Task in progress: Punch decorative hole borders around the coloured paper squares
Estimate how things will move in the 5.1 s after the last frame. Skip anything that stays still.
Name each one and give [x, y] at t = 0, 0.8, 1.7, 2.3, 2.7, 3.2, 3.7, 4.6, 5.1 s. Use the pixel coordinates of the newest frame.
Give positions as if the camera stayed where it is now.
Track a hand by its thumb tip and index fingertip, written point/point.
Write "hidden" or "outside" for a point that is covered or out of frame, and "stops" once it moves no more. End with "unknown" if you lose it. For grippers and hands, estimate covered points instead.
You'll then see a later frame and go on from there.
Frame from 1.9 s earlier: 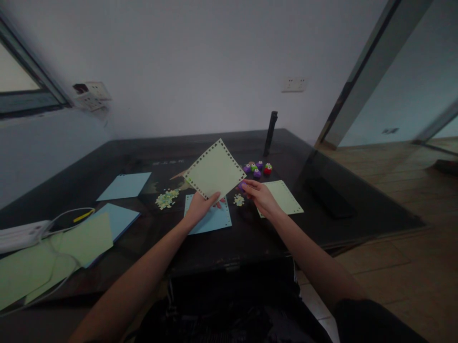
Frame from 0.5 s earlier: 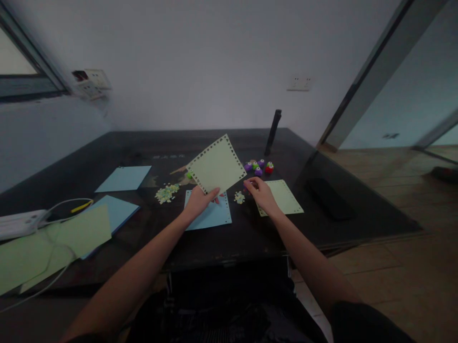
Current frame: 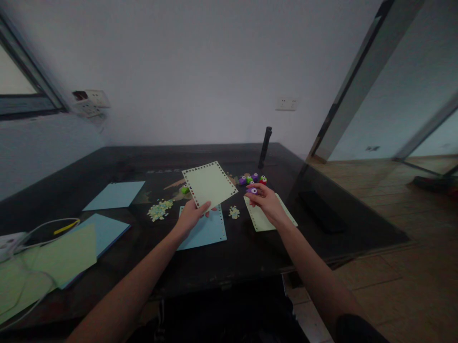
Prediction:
green paper square with punched border: [210, 185] [217, 188] [227, 195] [247, 190] [273, 205] [272, 211] stops
purple craft punch: [253, 191] [260, 184] hidden hidden [260, 185] stops
left hand: [211, 203]/[212, 209] [215, 207]/[215, 212] [222, 214]/[220, 219] [228, 199]/[221, 190] [254, 211]/[255, 211] [256, 219]/[257, 218] [254, 220]/[256, 218] [258, 220]/[259, 217] [267, 233]/[264, 215]
right hand: [247, 194]/[248, 188] [259, 186]/[260, 186] [243, 180]/[242, 184] [259, 179]/[260, 180] [278, 193]/[278, 188] [279, 201]/[279, 199] [278, 201]/[279, 199] [279, 197]/[279, 192] [274, 196]/[270, 193]

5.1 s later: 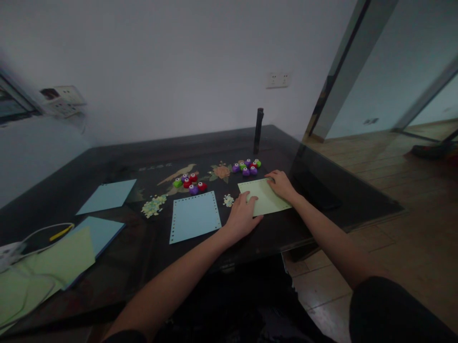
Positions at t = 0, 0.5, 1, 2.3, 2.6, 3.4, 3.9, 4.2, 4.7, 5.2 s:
blue paper square with punched border: [195, 216] [195, 216] [195, 216] [191, 215] [191, 212] [202, 200] [219, 180] [228, 171] stops
left hand: [261, 217]/[258, 200] [261, 216]/[258, 201] [195, 199]/[198, 195] [186, 208]/[182, 199] [181, 201]/[175, 196] [192, 206]/[194, 209] [191, 200]/[193, 207] [176, 186]/[177, 184] [182, 186]/[182, 178] [183, 188]/[181, 179]
right hand: [269, 180]/[265, 177] [267, 181]/[264, 178] [239, 186]/[235, 185] [209, 200]/[209, 193] [208, 197]/[212, 196] [221, 201]/[221, 202] [232, 192]/[236, 194] [235, 188]/[240, 190] stops

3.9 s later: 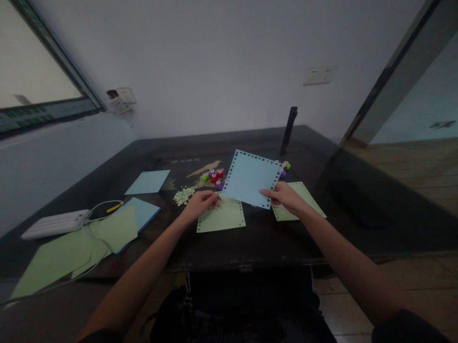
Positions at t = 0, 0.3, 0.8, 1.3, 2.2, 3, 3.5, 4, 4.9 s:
blue paper square with punched border: [252, 178] [261, 170] [263, 168] [261, 169] [261, 168] [273, 161] [273, 161] [265, 163] [264, 166]
green craft punch: [205, 177] [205, 177] [206, 177] [207, 179] [212, 167] [252, 186] [252, 187] [254, 189] [253, 191]
left hand: [219, 195]/[219, 202] [205, 179]/[206, 178] [209, 180]/[210, 173] [209, 182]/[208, 174] [217, 170]/[217, 163] [251, 188]/[251, 183] [253, 190]/[252, 183] [256, 192]/[250, 188] [258, 193]/[255, 192]
right hand: [260, 192]/[263, 195] [264, 189]/[268, 191] [263, 188]/[265, 188] [262, 189]/[266, 192] [262, 187]/[264, 190] [264, 185]/[266, 186] [264, 185]/[266, 187] [259, 188]/[262, 191] [259, 191]/[261, 192]

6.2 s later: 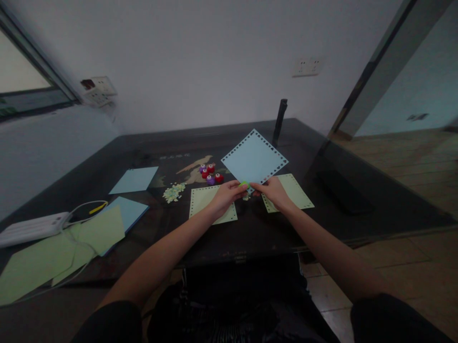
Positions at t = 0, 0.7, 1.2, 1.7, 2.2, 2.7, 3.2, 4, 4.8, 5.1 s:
blue paper square with punched border: [254, 160] [255, 160] [255, 159] [255, 159] [256, 159] [256, 158] [255, 159] [263, 154] [266, 153] [266, 152]
left hand: [249, 187]/[248, 187] [249, 186]/[248, 186] [249, 186]/[248, 186] [249, 186]/[248, 186] [249, 186]/[248, 186] [249, 187]/[248, 186] [250, 187]/[248, 187] [249, 190]/[247, 179] [243, 200]/[248, 187] [246, 192]/[246, 183]
right hand: [250, 185]/[252, 186] [249, 184]/[252, 187] [249, 184]/[252, 187] [249, 184]/[252, 188] [249, 184]/[252, 187] [249, 184]/[252, 186] [249, 184]/[252, 187] [254, 179]/[257, 183] [256, 177]/[259, 181] [257, 174]/[259, 180]

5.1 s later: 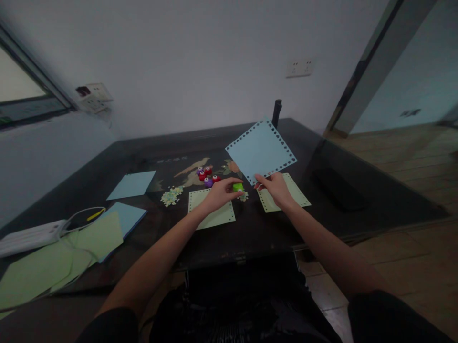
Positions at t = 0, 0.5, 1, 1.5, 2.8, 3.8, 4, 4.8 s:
blue paper square with punched border: [261, 152] [286, 126] [308, 151] [302, 155] [287, 178] [285, 190] stops
green craft punch: [238, 188] [239, 181] [246, 167] [252, 165] stops
left hand: [243, 193]/[243, 184] [240, 178]/[244, 177] [250, 170]/[250, 165] [253, 170]/[253, 167] [259, 187]/[258, 183] [262, 197]/[264, 196] stops
right hand: [253, 175]/[256, 180] [290, 153]/[288, 155] [313, 169]/[313, 169] [309, 173]/[309, 173] [300, 182]/[299, 177] [300, 192]/[300, 190] [300, 193]/[300, 191] [300, 190]/[301, 186]

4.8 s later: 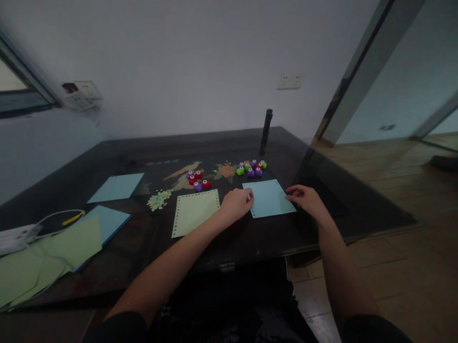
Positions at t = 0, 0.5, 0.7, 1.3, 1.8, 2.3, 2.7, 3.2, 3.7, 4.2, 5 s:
blue paper square with punched border: [268, 198] [253, 201] stops
green paper square with punched border: [196, 212] [196, 212] [196, 212] [196, 212] [196, 212] [197, 210] [200, 190] [201, 188] [174, 167] [156, 162] [193, 164]
purple craft punch: [198, 187] [198, 187] [198, 187] [198, 187] [198, 187] [198, 187] [198, 187] [198, 187] [198, 187] [197, 186] [230, 179]
left hand: [251, 200]/[253, 199] [198, 192]/[200, 194] [186, 194]/[190, 194] [191, 204]/[189, 192] [191, 204]/[188, 194] [190, 201]/[188, 193] [189, 192]/[194, 189] [197, 201]/[198, 204] [180, 186]/[184, 185] [173, 181]/[173, 177] [206, 183]/[208, 178]
right hand: [286, 196]/[287, 192] [269, 184]/[270, 183] [232, 179]/[232, 180] [209, 199]/[210, 191] [211, 197]/[209, 191] [210, 195]/[215, 194] [217, 175]/[220, 176] [217, 171]/[222, 173] [210, 174]/[212, 179] [195, 190]/[200, 186] [227, 187]/[228, 175]

